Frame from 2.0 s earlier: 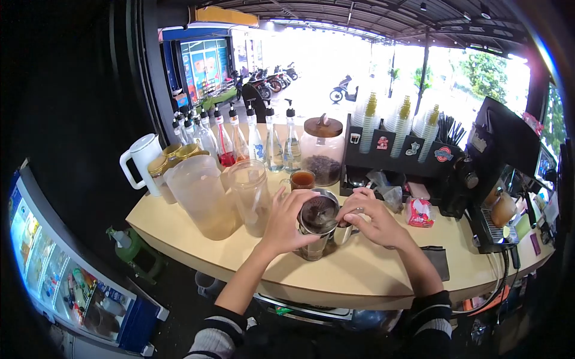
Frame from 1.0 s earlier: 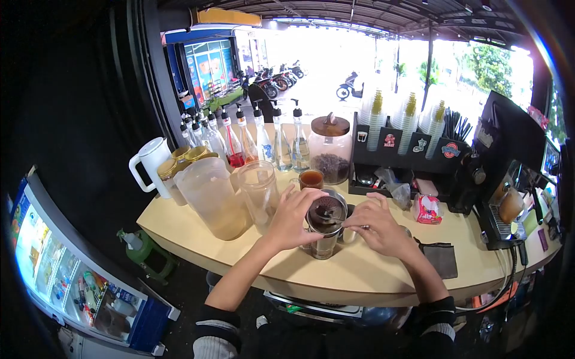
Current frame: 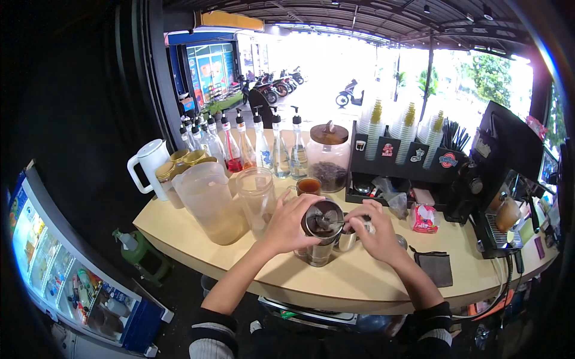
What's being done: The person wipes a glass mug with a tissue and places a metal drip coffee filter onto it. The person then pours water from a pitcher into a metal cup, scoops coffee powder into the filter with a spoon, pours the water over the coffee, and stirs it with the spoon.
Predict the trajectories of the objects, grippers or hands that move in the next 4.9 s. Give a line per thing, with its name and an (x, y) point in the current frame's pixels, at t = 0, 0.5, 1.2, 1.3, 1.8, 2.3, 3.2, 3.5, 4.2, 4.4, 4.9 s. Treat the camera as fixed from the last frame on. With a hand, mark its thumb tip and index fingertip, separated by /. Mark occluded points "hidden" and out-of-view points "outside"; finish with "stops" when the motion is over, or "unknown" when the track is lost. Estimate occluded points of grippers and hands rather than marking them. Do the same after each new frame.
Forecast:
metal spoon: (341, 222) (337, 217) (320, 206) (317, 207) (309, 215) (303, 218) (291, 208) (289, 206) (293, 206) (293, 207) (286, 201)
small steel pitcher with handle: (346, 239) (346, 239) (346, 239) (346, 239) (348, 231) (348, 231) (355, 194) (345, 190) (336, 186) (332, 185) (328, 184)
left hand: (320, 239)/(322, 200) (324, 240)/(318, 201) (321, 213)/(320, 208) (317, 211)/(316, 207) (310, 220)/(310, 215) (303, 221)/(303, 219) (285, 207)/(286, 207) (286, 206)/(286, 205) (289, 206)/(289, 204) (290, 207)/(291, 207) (282, 201)/(282, 199)
right hand: (350, 224)/(348, 222) (343, 211)/(344, 211) (351, 209)/(353, 200) (358, 220)/(360, 214) (361, 229)/(361, 232) (361, 230)/(361, 236) (381, 183)/(389, 186) (370, 178)/(380, 180) (360, 181)/(373, 182) stops

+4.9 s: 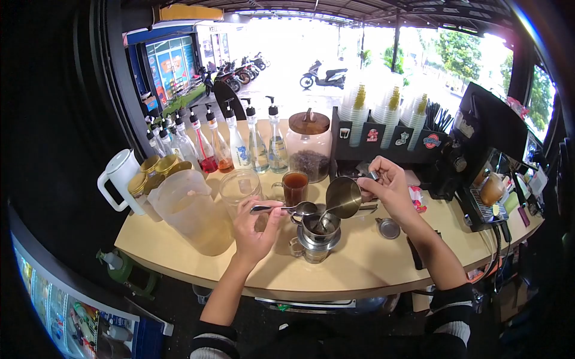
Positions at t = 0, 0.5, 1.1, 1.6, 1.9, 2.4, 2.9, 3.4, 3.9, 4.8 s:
metal drip coffee filter: (320, 227) (320, 227) (320, 227) (320, 227) (320, 227) (320, 227) (320, 227) (319, 225) (320, 215) (329, 219)
metal spoon: (283, 208) (277, 208) (276, 211) (288, 216) (295, 229) (312, 230) (341, 234) (339, 224) (349, 225) (355, 228)
small steel pitcher with handle: (346, 197) (353, 192) (345, 186) (391, 202) (379, 234) (386, 249) stops
left hand: (279, 209)/(278, 206) (269, 208)/(270, 206) (267, 211)/(269, 209) (282, 219)/(283, 213) (289, 232)/(290, 226) (305, 232)/(306, 226) (344, 237)/(345, 229) (330, 241)/(312, 209) (331, 233)/(306, 201) (331, 236)/(324, 205)
right hand: (357, 180)/(373, 179) (366, 175)/(379, 174) (352, 169)/(365, 168) (381, 181)/(387, 182) (370, 210)/(377, 212) (365, 212)/(363, 211) (351, 239)/(349, 222) (341, 230)/(337, 226) (346, 233)/(345, 227) (358, 229)/(350, 231)

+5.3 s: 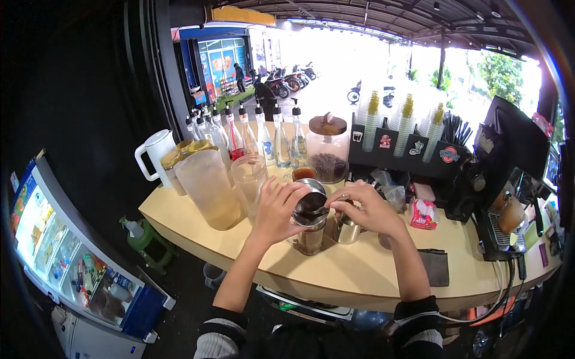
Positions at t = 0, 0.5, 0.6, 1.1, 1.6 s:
metal spoon: (329, 207) (328, 212) (336, 209) (367, 230) (334, 241)
left hand: (309, 223)/(308, 189) (308, 222)/(308, 189) (306, 222)/(304, 186) (308, 211)/(294, 174) (311, 211)/(294, 177)
right hand: (331, 210)/(327, 208) (331, 218)/(336, 214) (346, 213)/(348, 209) (378, 226)/(373, 225) (345, 253)/(339, 245)

